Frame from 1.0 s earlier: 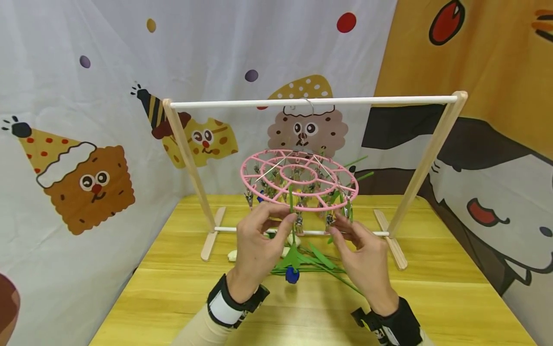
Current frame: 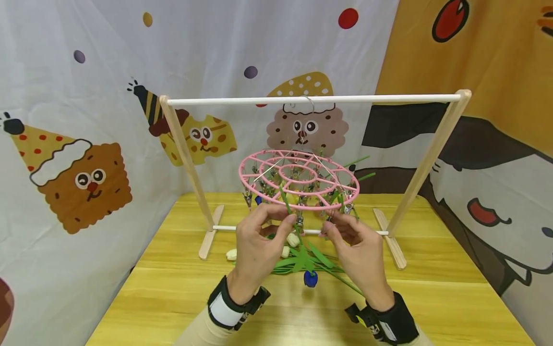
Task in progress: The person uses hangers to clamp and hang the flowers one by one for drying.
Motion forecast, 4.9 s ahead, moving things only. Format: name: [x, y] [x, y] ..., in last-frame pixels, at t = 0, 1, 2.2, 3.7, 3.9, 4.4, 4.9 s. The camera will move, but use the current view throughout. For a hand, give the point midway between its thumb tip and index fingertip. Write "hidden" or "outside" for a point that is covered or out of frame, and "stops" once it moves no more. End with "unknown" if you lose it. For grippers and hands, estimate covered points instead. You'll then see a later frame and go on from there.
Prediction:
blue rose with green stem: [299, 240] [303, 239] [308, 236] [311, 235] [312, 234] [314, 234] [318, 234]
left hand: [297, 217] [299, 219] [296, 217] [296, 218] [297, 219] [294, 225] [294, 232]

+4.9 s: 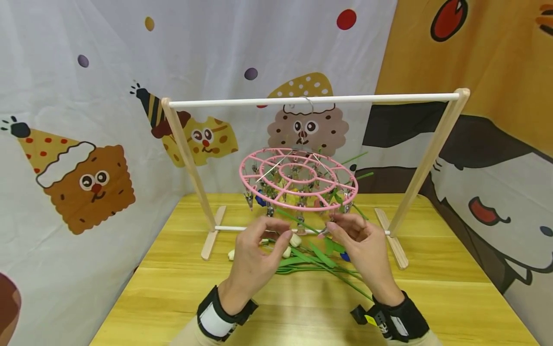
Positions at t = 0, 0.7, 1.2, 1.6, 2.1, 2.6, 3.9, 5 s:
blue rose with green stem: [318, 234] [326, 232] [331, 230] [334, 225] [340, 220] stops
white tulip with green stem: [321, 265] [321, 265] [321, 265] [321, 265] [321, 265] [321, 265] [324, 267] [330, 252]
left hand: [293, 232] [287, 243] [284, 248] [282, 251] [281, 254] [287, 258] [314, 261] [304, 251]
right hand: [335, 223] [341, 221] [345, 218] [349, 216] [354, 209] [359, 205] [349, 272] [362, 258]

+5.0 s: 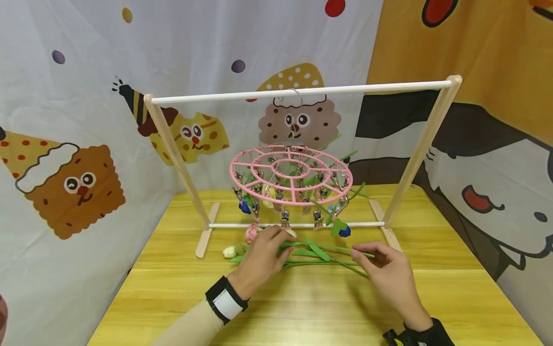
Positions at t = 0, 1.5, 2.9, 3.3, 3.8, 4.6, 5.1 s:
white tulip with green stem: [323, 248] [298, 230] [278, 237] [285, 238] [289, 236] [292, 233] [295, 233]
left hand: [298, 247] [287, 240] [273, 228] [279, 230] [283, 229] [283, 227] [286, 223]
right hand: [356, 252] [329, 229] [311, 222] [311, 222] [312, 219] [311, 217] [313, 214]

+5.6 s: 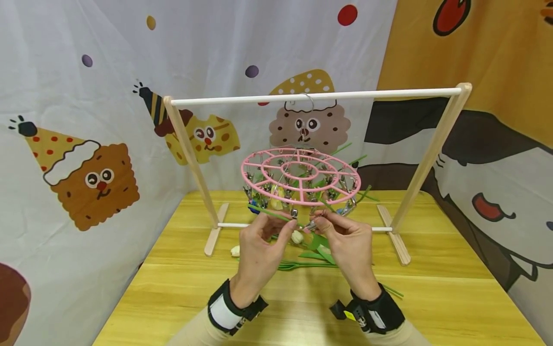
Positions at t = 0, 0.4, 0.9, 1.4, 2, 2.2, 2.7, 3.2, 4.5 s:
white tulip with green stem: [305, 231] [307, 231] [310, 229] [319, 229] [328, 227] [330, 227] [331, 225] [321, 231] [321, 231]
left hand: [297, 222] [298, 224] [299, 228] [296, 236] [294, 248] [294, 251] [295, 255] [313, 261] [326, 259]
right hand: [320, 216] [319, 218] [323, 219] [329, 218] [341, 215] [344, 216] [355, 224] [358, 240] [354, 264]

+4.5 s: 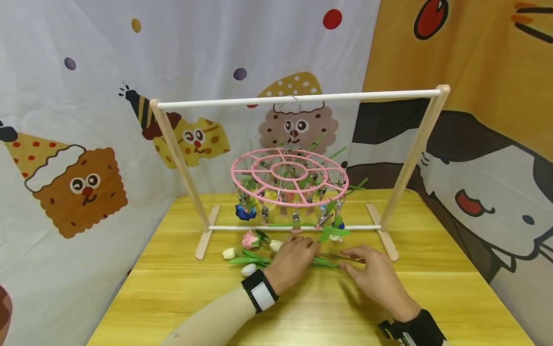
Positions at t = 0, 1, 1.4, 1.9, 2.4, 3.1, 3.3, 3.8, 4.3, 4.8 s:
white tulip with green stem: [320, 256] [310, 252] [301, 243] [287, 235] [268, 237] [259, 239] [259, 239] [265, 238] [269, 240] [275, 240]
left hand: [317, 258] [304, 257] [301, 252] [292, 247] [279, 243] [268, 241] [269, 240] [274, 241] [278, 244] [284, 244]
right hand: [344, 262] [355, 240] [370, 226] [339, 235] [294, 236] [287, 236] [287, 232] [292, 226] [297, 221] [300, 223]

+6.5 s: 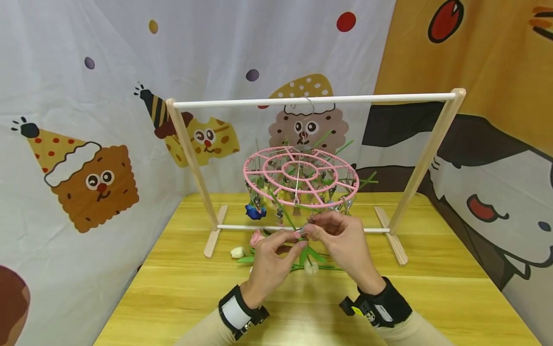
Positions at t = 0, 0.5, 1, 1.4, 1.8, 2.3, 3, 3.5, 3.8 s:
white tulip with green stem: [300, 235] [301, 235] [310, 234] [321, 232] [327, 229] [337, 224] [348, 215] stops
left hand: [309, 244] [309, 244] [307, 243] [302, 244] [300, 247] [299, 254] [298, 261] [298, 271] [298, 272]
right hand: [311, 226] [312, 225] [321, 222] [329, 218] [336, 214] [345, 210] [361, 211] [361, 231] [348, 250]

